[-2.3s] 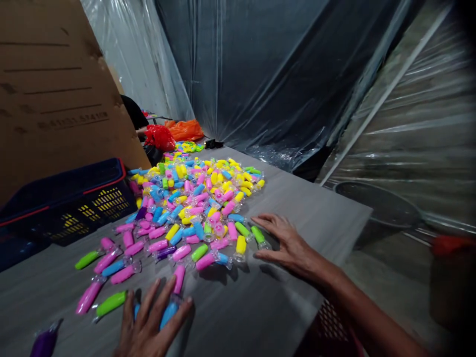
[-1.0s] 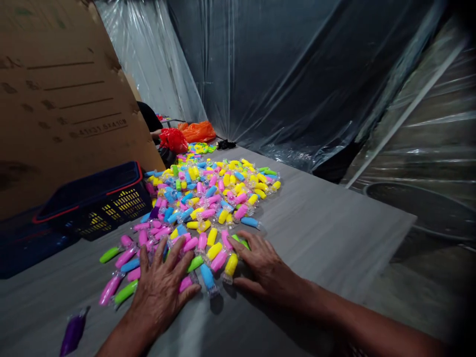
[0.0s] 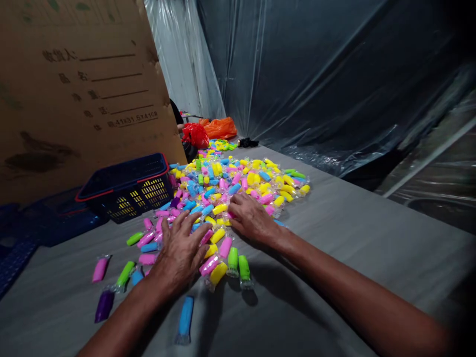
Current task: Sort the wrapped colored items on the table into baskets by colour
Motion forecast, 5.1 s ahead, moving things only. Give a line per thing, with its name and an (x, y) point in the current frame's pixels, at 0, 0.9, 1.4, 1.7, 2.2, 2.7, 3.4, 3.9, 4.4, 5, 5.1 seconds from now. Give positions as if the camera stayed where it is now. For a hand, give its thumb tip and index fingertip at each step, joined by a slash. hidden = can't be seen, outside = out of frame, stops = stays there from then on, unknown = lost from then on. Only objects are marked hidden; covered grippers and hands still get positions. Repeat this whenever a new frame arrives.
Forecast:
bunch of yellow wrapped items: hidden hidden (200, 213) (215, 225) (219, 223) (207, 252) (212, 254) (146, 226) (66, 191) hidden hidden
bunch of yellow wrapped items: hidden hidden hidden (222, 214) (259, 174) (247, 214) (218, 200) (122, 170) hidden hidden hidden
left hand: (203, 242)/(210, 228) (208, 218)/(215, 216) (206, 222)/(204, 214) (219, 230)/(220, 227) (224, 226)/(223, 226) (213, 255)/(213, 254) (207, 267)/(212, 256) unknown
right hand: (232, 216)/(232, 216) (216, 205)/(216, 204) (229, 214)/(223, 214) (227, 215)/(222, 209) (252, 182)/(255, 179) (253, 210)/(246, 206) (224, 203)/(223, 201) (126, 171)/(129, 165) (141, 172)/(135, 150) (244, 237)/(239, 241) (246, 246)/(240, 249)

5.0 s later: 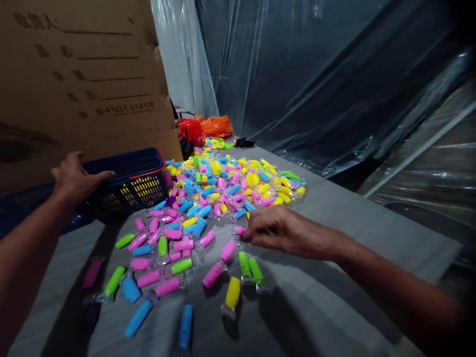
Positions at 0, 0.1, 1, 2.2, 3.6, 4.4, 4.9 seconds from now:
yellow wrapped item: (233, 293) (233, 293) (245, 293) hidden (110, 144) hidden hidden
left hand: (113, 170)/(83, 154) (119, 169)/(101, 155) (229, 299)/(239, 287) (188, 218)/(189, 221) (130, 151)/(118, 148) (216, 208)/(217, 191) (230, 232)/(230, 215)
right hand: (250, 241)/(244, 245) (251, 249)/(245, 254) (244, 215)/(239, 219) (249, 218)/(253, 217) (224, 196)/(226, 197) (269, 168)/(268, 166) (268, 200)/(264, 193)

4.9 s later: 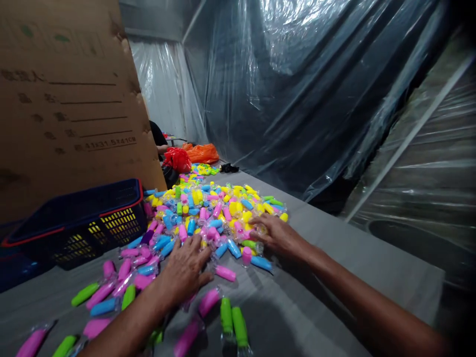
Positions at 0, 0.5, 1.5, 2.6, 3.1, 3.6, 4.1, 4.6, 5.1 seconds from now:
yellow wrapped light-up item: hidden hidden hidden (215, 257) (210, 269) (212, 272) (206, 272) (208, 266) (218, 253)
yellow wrapped item: hidden hidden hidden (187, 281) (186, 285) (183, 288) (178, 292) stops
left hand: (210, 275)/(211, 252) (246, 253)/(243, 231) (161, 283)/(160, 267) (188, 286)/(195, 279) (210, 276)/(212, 261) (205, 278)/(209, 271) (201, 280)/(204, 268) (205, 279)/(203, 267) (206, 283)/(202, 264)
right hand: (250, 233)/(247, 225) (230, 258)/(220, 251) (154, 275)/(155, 254) (224, 256)/(219, 258) (210, 275)/(211, 269) (210, 280)/(208, 272) (214, 285)/(206, 256) (214, 272)/(205, 251) (227, 247)/(220, 240)

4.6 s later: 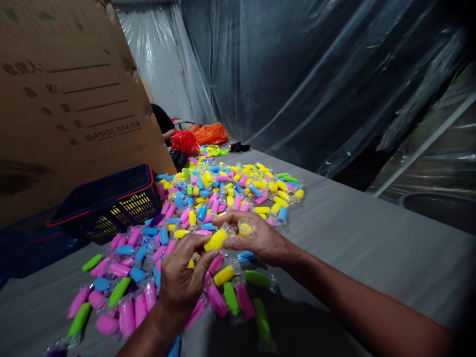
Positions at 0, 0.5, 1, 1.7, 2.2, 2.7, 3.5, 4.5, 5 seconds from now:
yellow wrapped light-up item: (216, 240) (225, 229) (226, 229) (229, 227) (112, 179) hidden hidden hidden hidden
yellow wrapped item: (191, 263) (190, 264) (194, 251) (198, 238) (98, 192) hidden hidden hidden hidden
yellow wrapped item: hidden hidden hidden hidden hidden hidden hidden (165, 233) (177, 251)
yellow wrapped item: hidden hidden hidden hidden hidden hidden (175, 241) (182, 219) (183, 216)
left hand: (214, 251)/(212, 241) (215, 255)/(211, 238) (198, 255)/(201, 251) (190, 246)/(195, 243) (91, 200)/(99, 197) (101, 203)/(108, 204) (93, 253)/(101, 249) unknown
right hand: (221, 245)/(213, 227) (233, 223)/(228, 217) (234, 231)/(229, 231) (228, 230)/(224, 225) (117, 183)/(115, 175) (130, 195)/(124, 188) (185, 238)/(186, 241) (185, 220)/(185, 217) (183, 220)/(185, 217)

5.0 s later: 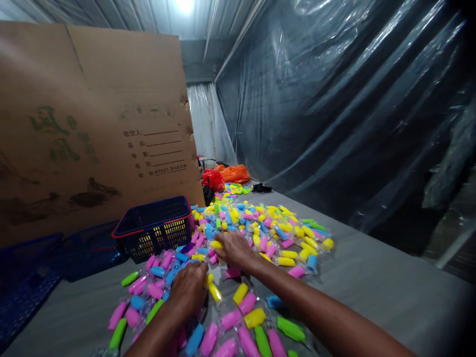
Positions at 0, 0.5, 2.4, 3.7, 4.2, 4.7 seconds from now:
yellow wrapped item: (209, 280) (137, 211) hidden hidden hidden hidden
yellow wrapped item: (216, 245) (185, 206) hidden hidden hidden hidden
yellow wrapped item: hidden hidden hidden (256, 239) (257, 242) (225, 224)
left hand: (201, 284)/(208, 276) (141, 218)/(138, 210) (205, 256)/(209, 252) (162, 218)/(164, 213) (261, 243)/(255, 241) (222, 230)/(222, 226)
right hand: (217, 248)/(218, 246) (181, 209)/(181, 208) (257, 251)/(253, 250) (262, 226)/(260, 219) (255, 233)/(253, 225) (257, 223)/(256, 222)

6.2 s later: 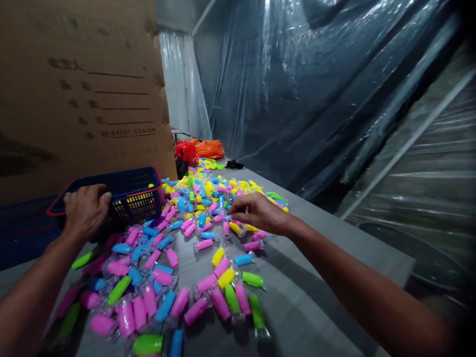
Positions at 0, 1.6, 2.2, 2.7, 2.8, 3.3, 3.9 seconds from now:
bunch of yellow wrapped items: hidden (229, 222) (237, 240) (127, 165) (117, 167) hidden hidden
yellow wrapped item: hidden hidden hidden (242, 227) (242, 227) (242, 227) (244, 240)
left hand: (108, 192)/(105, 190) (239, 222)/(234, 220) (239, 221)/(240, 222) (145, 169)/(132, 162) (130, 173)/(119, 169) (165, 190)/(161, 183) (240, 240)/(248, 239)
right hand: (231, 215)/(228, 218) (256, 233)/(256, 231) (239, 235)/(239, 229) (244, 213)/(243, 216) (244, 214)/(243, 218) (247, 219)/(241, 219) (284, 197)/(273, 196)

